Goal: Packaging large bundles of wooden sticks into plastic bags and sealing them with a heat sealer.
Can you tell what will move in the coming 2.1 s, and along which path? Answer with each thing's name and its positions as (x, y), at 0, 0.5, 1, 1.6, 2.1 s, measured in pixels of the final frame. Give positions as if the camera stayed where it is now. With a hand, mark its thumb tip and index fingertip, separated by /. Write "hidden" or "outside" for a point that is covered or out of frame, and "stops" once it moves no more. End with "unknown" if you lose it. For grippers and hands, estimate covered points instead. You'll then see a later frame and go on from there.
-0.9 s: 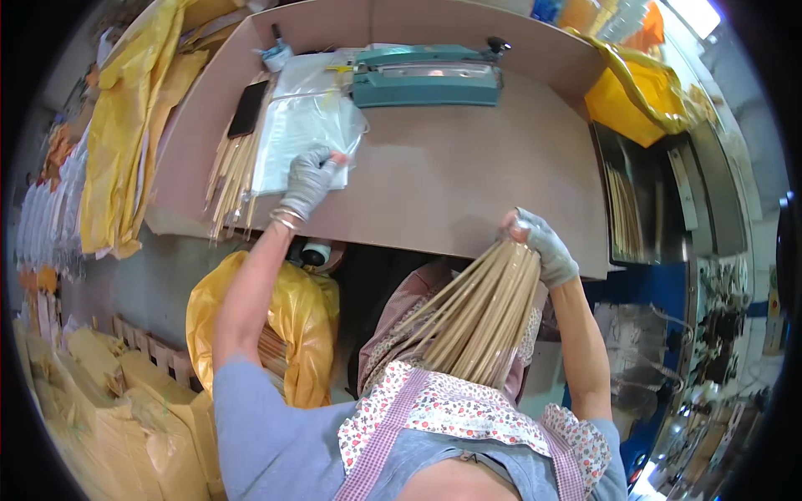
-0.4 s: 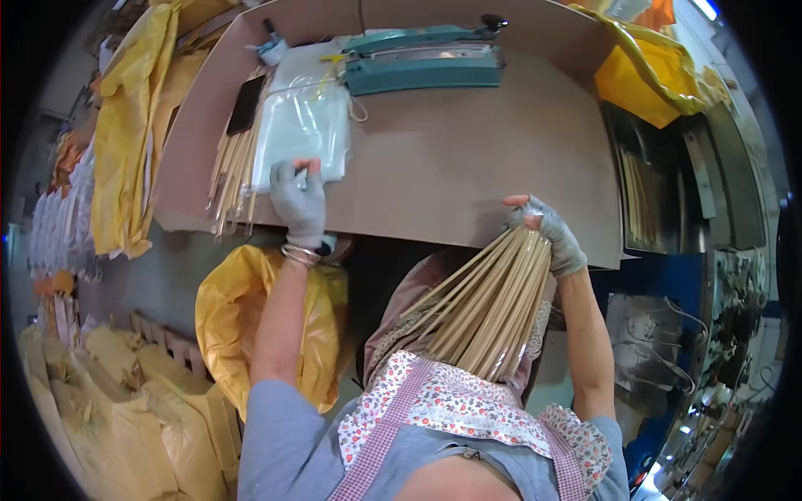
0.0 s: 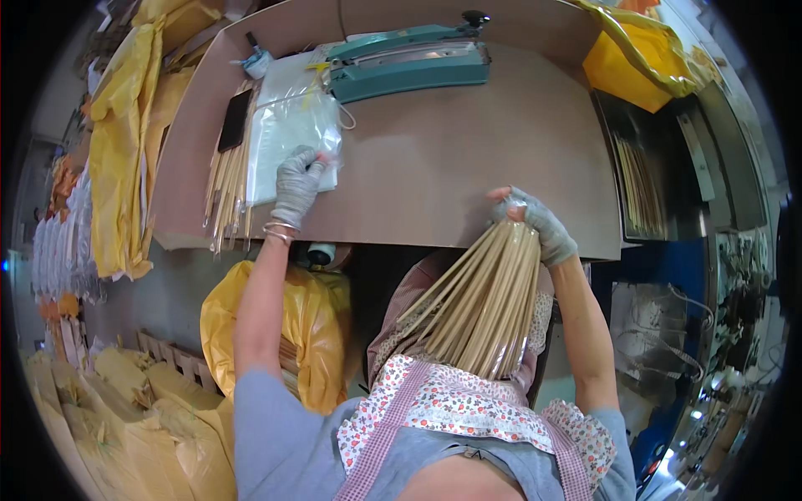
bundle of wrapped wooden sticks: (482, 301) (482, 297) (514, 309) (504, 326) (512, 230)
clear plastic bag: (296, 135) (394, 177) (435, 171) (484, 192) (520, 191)
left hand: (332, 163)/(331, 160) (481, 203)/(484, 196) (457, 175)/(458, 183) (522, 257)/(526, 249) (515, 278)/(522, 248)
right hand: (515, 206)/(496, 194) (498, 208)/(481, 195) (569, 232)/(557, 221) (531, 237)/(520, 210) (515, 252)/(512, 229)

